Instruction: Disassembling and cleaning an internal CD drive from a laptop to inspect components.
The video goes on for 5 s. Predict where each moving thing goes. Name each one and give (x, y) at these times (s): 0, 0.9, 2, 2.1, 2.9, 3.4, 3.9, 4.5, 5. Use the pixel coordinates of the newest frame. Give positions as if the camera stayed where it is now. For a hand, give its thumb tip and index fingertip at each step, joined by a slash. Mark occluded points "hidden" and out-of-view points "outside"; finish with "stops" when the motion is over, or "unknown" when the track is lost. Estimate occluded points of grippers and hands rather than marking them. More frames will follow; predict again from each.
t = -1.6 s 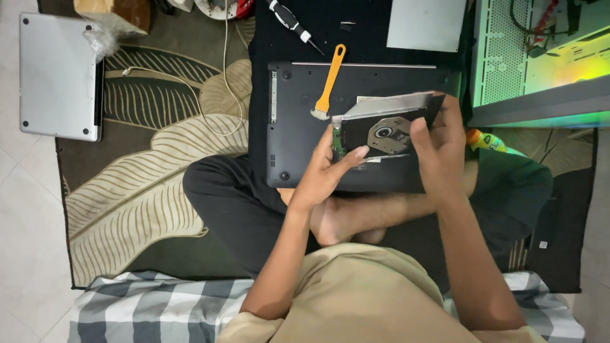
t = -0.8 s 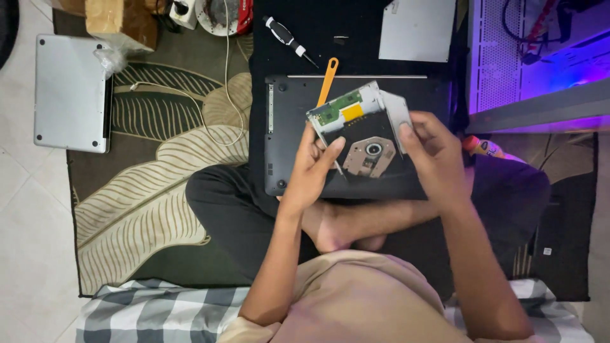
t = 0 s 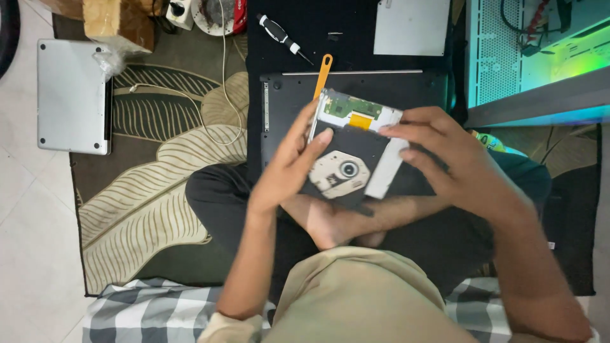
laptop CD drive: (353, 148) (353, 150) (364, 121) (359, 127) (386, 166) (380, 163) (384, 163) stops
left hand: (327, 135)/(326, 97) (340, 115)/(356, 96) (339, 138)/(330, 107) (334, 145)/(329, 120) (358, 167)/(356, 132) (361, 172)/(354, 125) stops
right hand: (408, 155)/(387, 128) (398, 179)/(390, 148) (377, 159)/(392, 138) (402, 148)/(429, 135) (393, 131)/(384, 122) (396, 125)/(382, 119) (383, 143)/(380, 121) (386, 127)/(375, 115) (393, 124)/(373, 114)

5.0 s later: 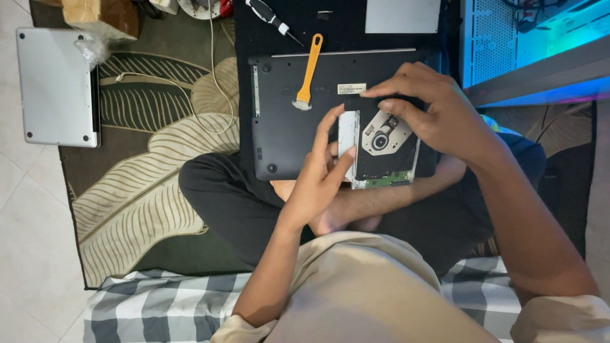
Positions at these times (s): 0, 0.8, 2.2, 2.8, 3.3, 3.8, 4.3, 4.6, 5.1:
laptop CD drive: (379, 143) (383, 144) (384, 145) (383, 145) (387, 142) (373, 98) (348, 114) (346, 113) (339, 132)
left hand: (354, 149)/(344, 106) (356, 153)/(352, 106) (357, 155)/(350, 107) (349, 148)/(366, 139) (356, 152)/(368, 145) (337, 158)/(328, 119) (312, 125)/(310, 103) (323, 128)/(304, 103) (332, 150)/(303, 104)
right hand: (386, 102)/(366, 92) (388, 97)/(371, 89) (384, 107)/(371, 92) (391, 120)/(373, 101) (402, 118)/(385, 100) (417, 87)/(424, 67) (389, 138)/(401, 131) (387, 148)/(402, 138) (417, 120)/(420, 113)

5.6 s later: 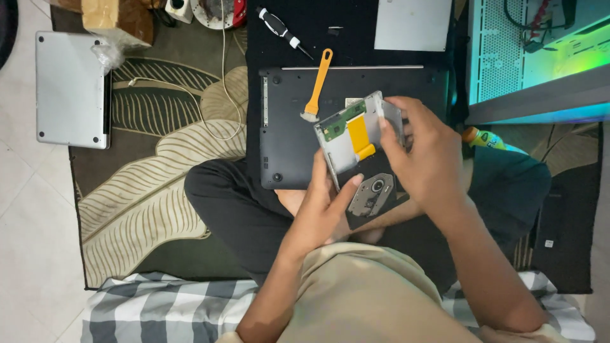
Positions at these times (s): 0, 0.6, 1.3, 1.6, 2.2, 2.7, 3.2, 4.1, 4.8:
laptop CD drive: (362, 155) (363, 157) (369, 167) (362, 163) (338, 141) (340, 140) (335, 120) (337, 120) (356, 134)
left hand: (370, 178)/(343, 133) (368, 178)/(342, 133) (366, 189)/(348, 139) (358, 187)/(335, 133) (303, 144)/(287, 125) (296, 137)/(282, 116) (323, 125)/(282, 100) (324, 125)/(281, 99) (325, 105)/(323, 82)
right hand: (384, 123)/(389, 99) (384, 127)/(387, 104) (391, 117)/(399, 117) (409, 103)/(388, 110) (380, 175)/(381, 168) (390, 167)/(384, 160) (386, 144)/(384, 130) (350, 105)/(355, 95) (371, 119)/(371, 111)

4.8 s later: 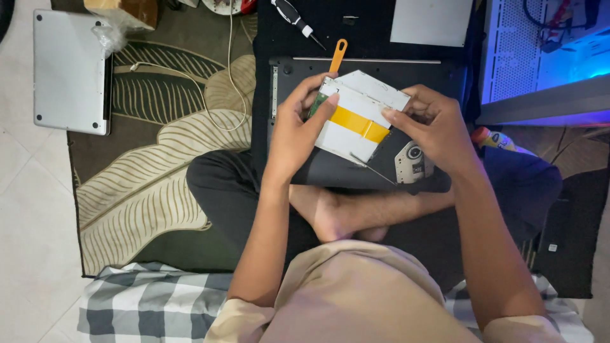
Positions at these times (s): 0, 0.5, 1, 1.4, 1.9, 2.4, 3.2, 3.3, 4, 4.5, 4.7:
laptop CD drive: (370, 130) (370, 132) (368, 133) (366, 134) (370, 132) (367, 133) (370, 132) (368, 133) (360, 132) (359, 135) (360, 139)
left hand: (340, 98)/(339, 73) (335, 92)/(339, 80) (332, 93)/(336, 81) (350, 106)/(344, 86) (358, 107)/(346, 93) (356, 110)/(333, 85) (360, 112)/(345, 72) (363, 111)/(346, 68) (357, 100)/(341, 65) (358, 106)/(333, 71) (359, 108)/(330, 75)
right hand: (386, 114)/(386, 106) (382, 115)/(384, 108) (380, 117)/(383, 104) (380, 118)/(376, 100) (378, 109)/(378, 103) (389, 102)/(374, 100) (393, 95)/(376, 97) (392, 96)/(375, 97) (402, 124)/(419, 103) (383, 207)/(385, 198) (389, 198)/(389, 198)

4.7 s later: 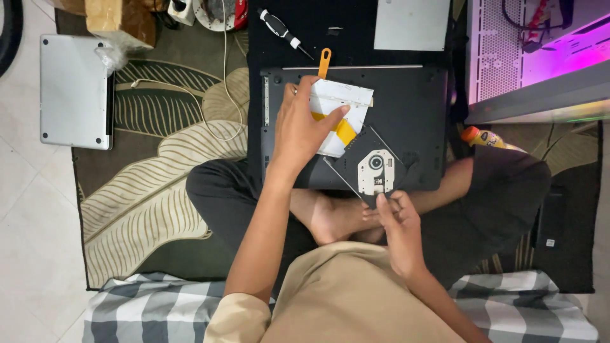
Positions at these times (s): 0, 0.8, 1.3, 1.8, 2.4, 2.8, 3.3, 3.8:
laptop CD drive: (351, 140) (364, 139) (364, 135) (361, 125) (349, 119) (349, 119) (349, 120) (363, 126)
left hand: (347, 110)/(318, 81) (352, 114)/(328, 92) (352, 114)/(322, 98) (341, 106)/(311, 99) (338, 101)/(308, 96) (340, 101)/(309, 95) (339, 102)/(310, 94) (331, 108)/(314, 92)
right hand: (382, 197)/(383, 197) (431, 164)/(424, 160) (435, 157)/(432, 150) (415, 131)/(427, 117) (357, 96)/(353, 86) (353, 96)/(355, 88) (356, 98)/(358, 81) (400, 146)/(433, 121)

